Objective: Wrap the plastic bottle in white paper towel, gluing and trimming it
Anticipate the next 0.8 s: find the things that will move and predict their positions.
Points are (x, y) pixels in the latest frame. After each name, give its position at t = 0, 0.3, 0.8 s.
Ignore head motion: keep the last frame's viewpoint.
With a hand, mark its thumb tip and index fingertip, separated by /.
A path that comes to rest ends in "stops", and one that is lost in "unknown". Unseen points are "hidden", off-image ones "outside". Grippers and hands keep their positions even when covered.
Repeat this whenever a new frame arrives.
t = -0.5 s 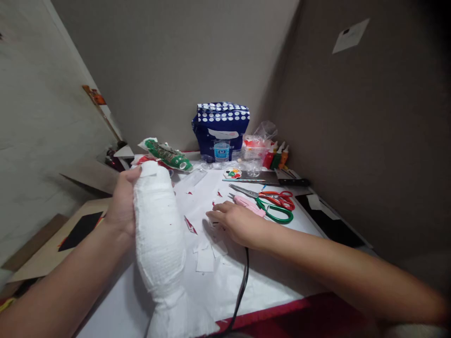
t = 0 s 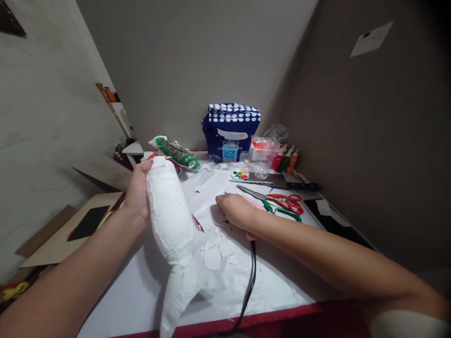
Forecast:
bottle wrapped in white paper towel: (173, 230) (171, 221) (166, 205)
left hand: (158, 163)/(165, 161) (150, 161)/(164, 159) (139, 159)/(154, 159)
right hand: (217, 213)/(216, 205) (225, 251)/(214, 243) (199, 330)/(200, 254)

